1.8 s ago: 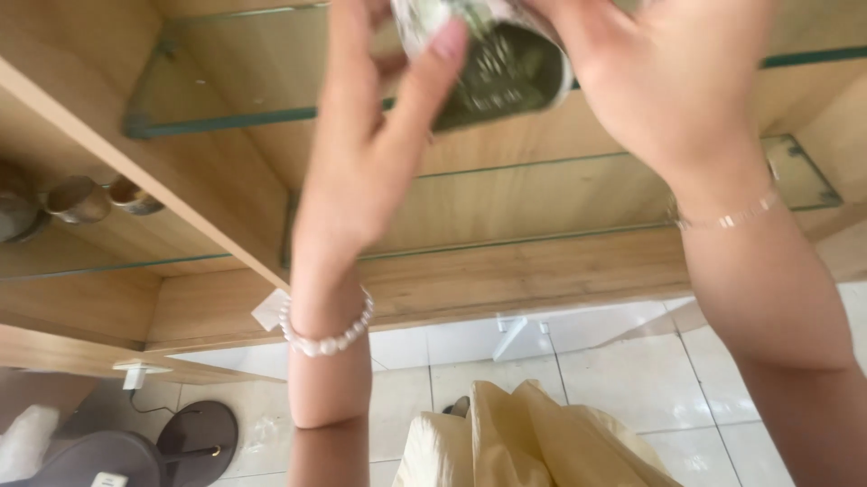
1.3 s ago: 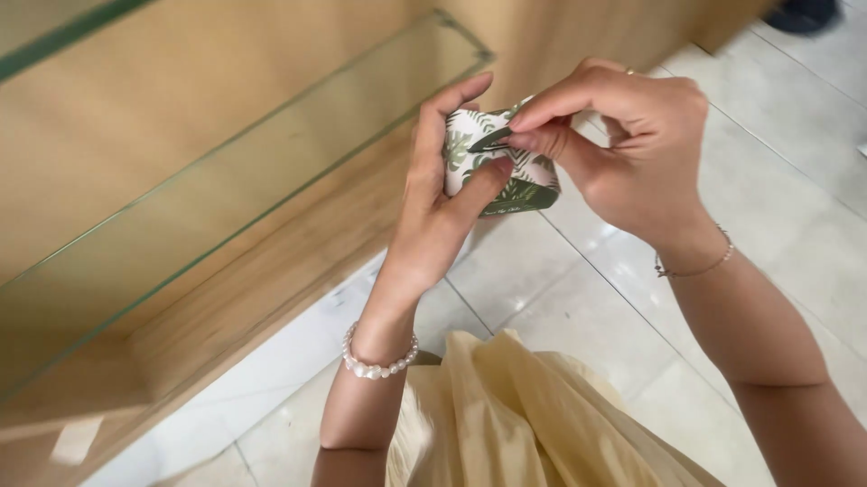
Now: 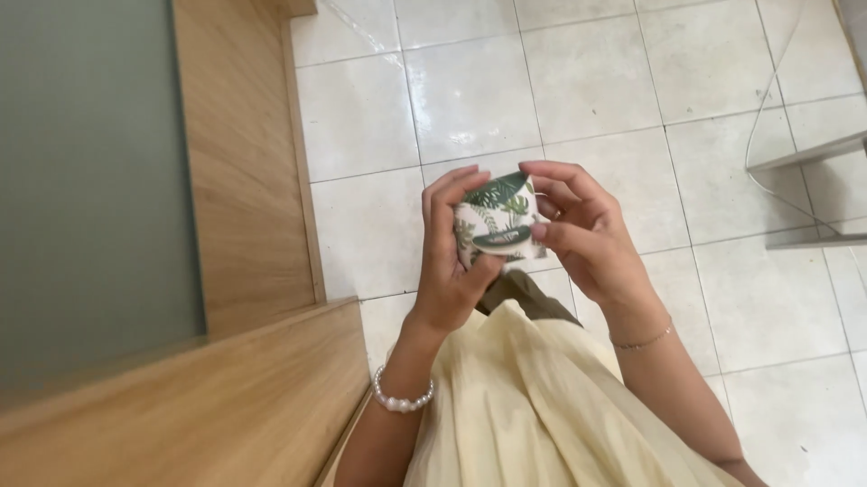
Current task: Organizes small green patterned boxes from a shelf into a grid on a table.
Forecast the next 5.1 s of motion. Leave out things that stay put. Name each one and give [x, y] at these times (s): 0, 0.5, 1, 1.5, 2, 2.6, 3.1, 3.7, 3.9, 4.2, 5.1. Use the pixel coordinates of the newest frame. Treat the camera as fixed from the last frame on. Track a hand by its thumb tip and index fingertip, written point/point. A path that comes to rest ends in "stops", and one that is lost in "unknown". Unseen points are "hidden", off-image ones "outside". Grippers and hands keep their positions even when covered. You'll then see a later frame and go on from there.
small green and white leaf-patterned box: [499, 221] outside outside outside outside outside outside outside outside outside outside
left hand: [505, 247]/[481, 177] outside outside outside outside outside outside outside outside outside outside
right hand: [536, 232]/[526, 168] outside outside outside outside outside outside outside outside outside outside

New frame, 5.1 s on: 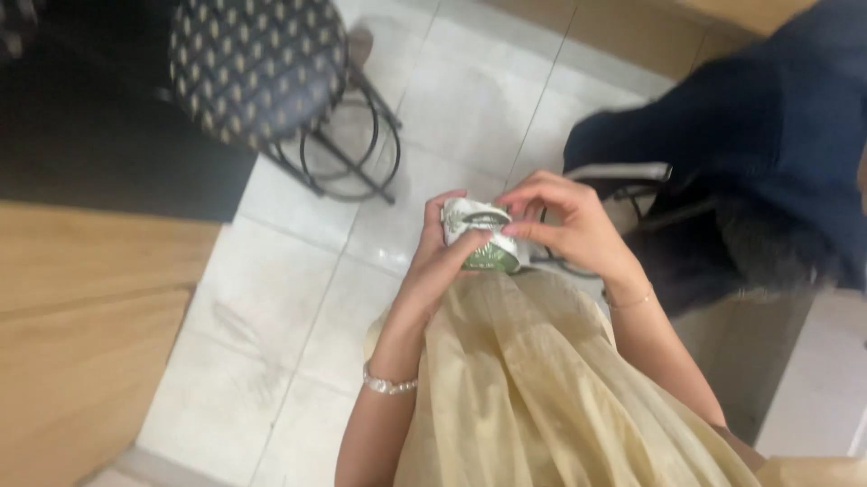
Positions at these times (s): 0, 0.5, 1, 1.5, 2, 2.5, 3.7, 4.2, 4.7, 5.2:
small green and white leaf-patterned box: [482, 235] [534, 25] outside outside outside outside outside outside stops
left hand: [485, 235]/[463, 197] [538, 17]/[518, 4] outside outside outside outside outside outside outside outside
right hand: [513, 229]/[506, 212] [563, 7]/outside outside outside outside outside outside outside outside outside

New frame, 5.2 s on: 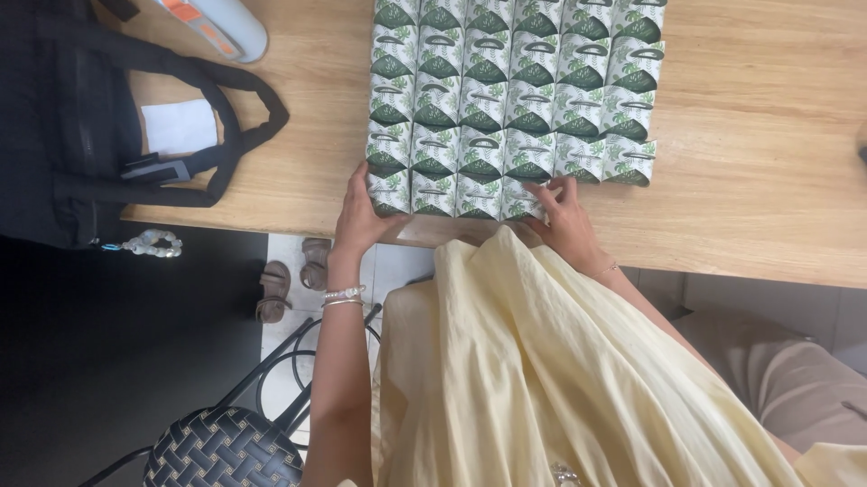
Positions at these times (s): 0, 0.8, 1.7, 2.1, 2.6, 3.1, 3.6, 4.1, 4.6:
left hand: [407, 215]/[365, 161] [408, 202]/[365, 169] [402, 198]/[363, 155] [403, 198]/[363, 155] [406, 198]/[362, 156] [408, 205]/[351, 164] [451, 261]/[407, 230] [378, 455]/[354, 452] outside
right hand: [528, 221]/[528, 184] [527, 223]/[526, 186] [529, 225]/[531, 187] [528, 227]/[526, 188] [524, 221]/[525, 183] [534, 228]/[543, 187] [455, 206]/[451, 203] [367, 457]/[360, 456] outside

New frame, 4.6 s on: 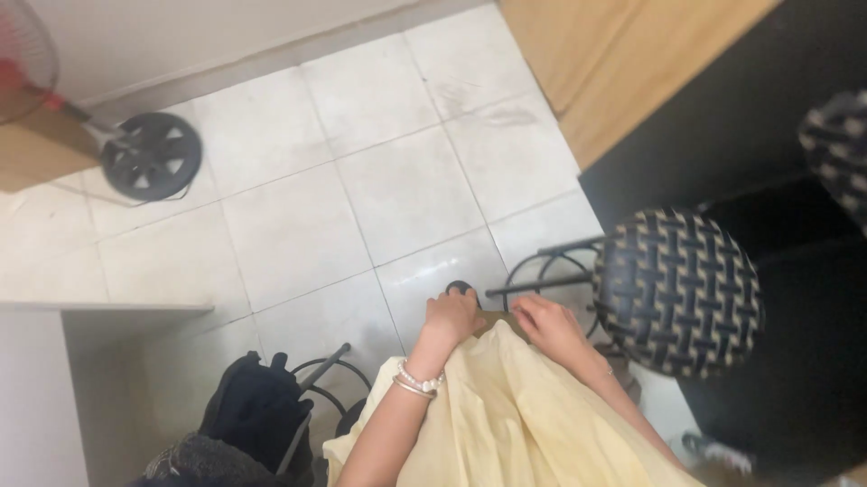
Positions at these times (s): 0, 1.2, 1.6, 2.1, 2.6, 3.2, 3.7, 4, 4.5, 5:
left hand: [487, 323]/[469, 299] [174, 207]/[154, 215] [68, 211]/[56, 218] outside outside outside outside outside outside outside
right hand: [518, 315]/[514, 308] [171, 182]/[169, 187] [14, 177]/[14, 182] outside outside outside outside outside outside outside

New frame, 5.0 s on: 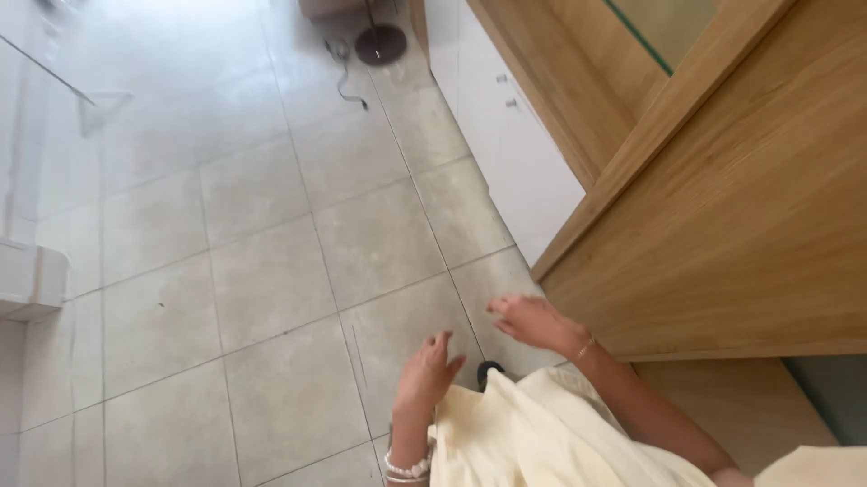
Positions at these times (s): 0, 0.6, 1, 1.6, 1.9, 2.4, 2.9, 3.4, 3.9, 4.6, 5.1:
small green and white leaf-patterned box: hidden hidden hidden hidden outside outside outside outside [334, 43] [481, 257] outside
left hand: [463, 364]/[450, 339] [396, 159]/[397, 143] [413, 9]/outside outside outside outside outside outside [335, 23]/[362, 62] [487, 233]/[509, 281] [641, 463]/outside
right hand: [495, 331]/[491, 318] [406, 170]/[409, 161] [417, 61]/[423, 58] outside outside outside outside outside [317, 30]/[326, 67] [460, 246]/[467, 287] outside

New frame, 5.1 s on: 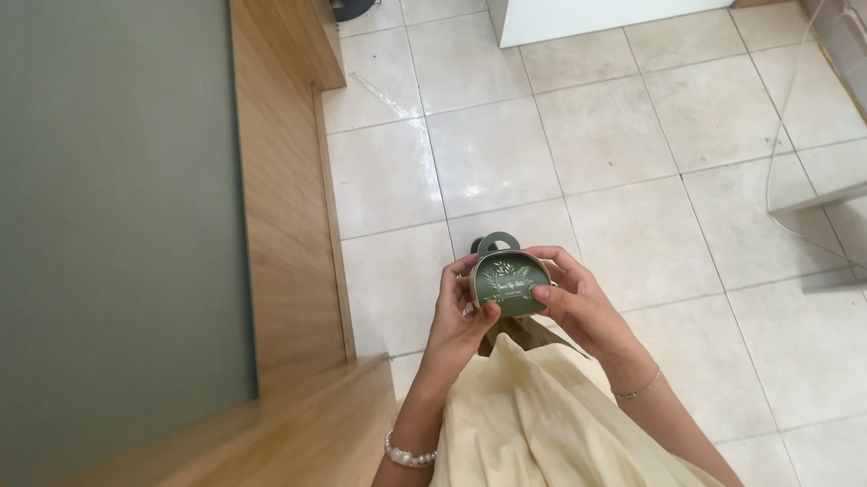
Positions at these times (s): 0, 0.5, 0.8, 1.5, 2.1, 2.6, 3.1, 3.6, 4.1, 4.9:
small green and white leaf-patterned box: [509, 280] [499, 7] outside outside outside outside outside outside outside outside
left hand: [497, 301]/[478, 256] [488, 13]/[469, 14] outside outside outside outside outside outside outside outside
right hand: [538, 286]/[524, 253] outside outside outside outside outside outside outside outside outside

